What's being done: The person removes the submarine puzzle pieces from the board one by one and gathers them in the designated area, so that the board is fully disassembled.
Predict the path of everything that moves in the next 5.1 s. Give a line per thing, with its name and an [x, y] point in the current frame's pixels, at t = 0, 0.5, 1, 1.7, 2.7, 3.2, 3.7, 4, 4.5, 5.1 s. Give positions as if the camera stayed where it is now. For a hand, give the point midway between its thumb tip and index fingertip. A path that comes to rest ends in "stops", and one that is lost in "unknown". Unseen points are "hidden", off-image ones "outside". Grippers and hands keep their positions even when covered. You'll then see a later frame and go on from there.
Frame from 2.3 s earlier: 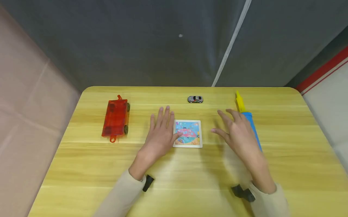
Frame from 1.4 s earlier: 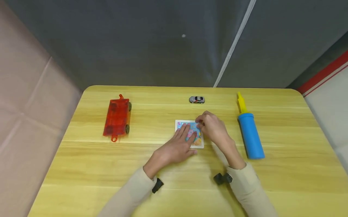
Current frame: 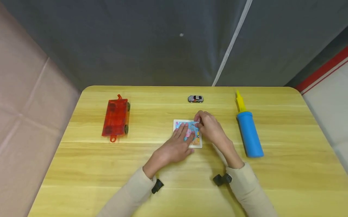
light blue corner puzzle piece: [194, 125] [195, 125] [200, 125] [214, 126] [221, 128] stops
right hand: [197, 124] [195, 123] [200, 123] [214, 123] [221, 126] [222, 125] [224, 124] [224, 123] [225, 124] [213, 123]

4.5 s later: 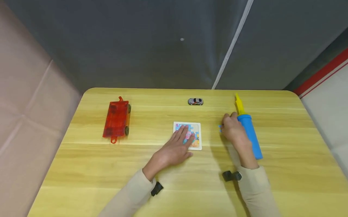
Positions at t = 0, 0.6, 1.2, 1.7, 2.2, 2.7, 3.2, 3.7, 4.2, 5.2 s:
light blue edge puzzle piece: [189, 126] [189, 126] [189, 126] [189, 126] [189, 126] [187, 127] [186, 127] [190, 126] [199, 126] [213, 129]
right hand: [224, 126] [213, 125] [194, 129] [192, 130] [193, 130] [194, 127] [192, 127] [195, 125] [204, 125] [217, 129]

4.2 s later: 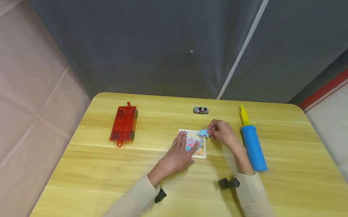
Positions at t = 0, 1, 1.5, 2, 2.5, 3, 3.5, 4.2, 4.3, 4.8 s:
light blue edge puzzle piece: [203, 133] [217, 137] stops
right hand: [208, 133] [222, 137] [223, 137] [223, 137] [223, 137] [223, 136] [227, 136] [229, 137] [229, 137] [212, 135]

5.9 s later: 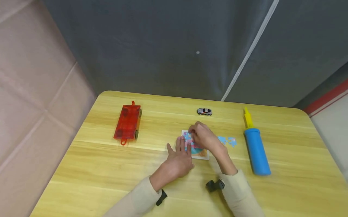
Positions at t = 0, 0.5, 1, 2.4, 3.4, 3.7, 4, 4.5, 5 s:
blue and pink corner puzzle piece: [187, 136] [187, 136] [187, 136] [206, 135] [212, 138] stops
right hand: [192, 134] [192, 134] [192, 134] [208, 133] [215, 137] stops

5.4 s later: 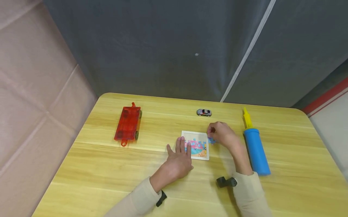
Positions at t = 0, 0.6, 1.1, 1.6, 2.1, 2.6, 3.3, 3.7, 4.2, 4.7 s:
pink and blue edge puzzle piece: [203, 145] [203, 145] [203, 145] [203, 145] [203, 145] [203, 145] [214, 146] [222, 153] [229, 154] [231, 153]
right hand: [208, 136] [205, 144] [205, 145] [206, 146] [205, 146] [205, 144] [216, 145] [224, 151] [232, 152] [236, 151]

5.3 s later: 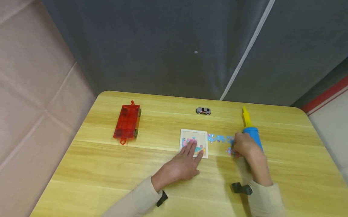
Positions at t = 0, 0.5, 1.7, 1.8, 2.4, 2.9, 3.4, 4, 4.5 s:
pink submarine puzzle piece: hidden hidden [193, 143] [193, 143] [193, 142] [195, 141] [210, 145] [219, 148] [221, 148]
left hand: [202, 163] [203, 161] [195, 161] stops
right hand: [236, 149] [227, 145] [197, 144] [197, 144] [195, 142] [198, 138] [212, 142] [220, 145] [223, 147]

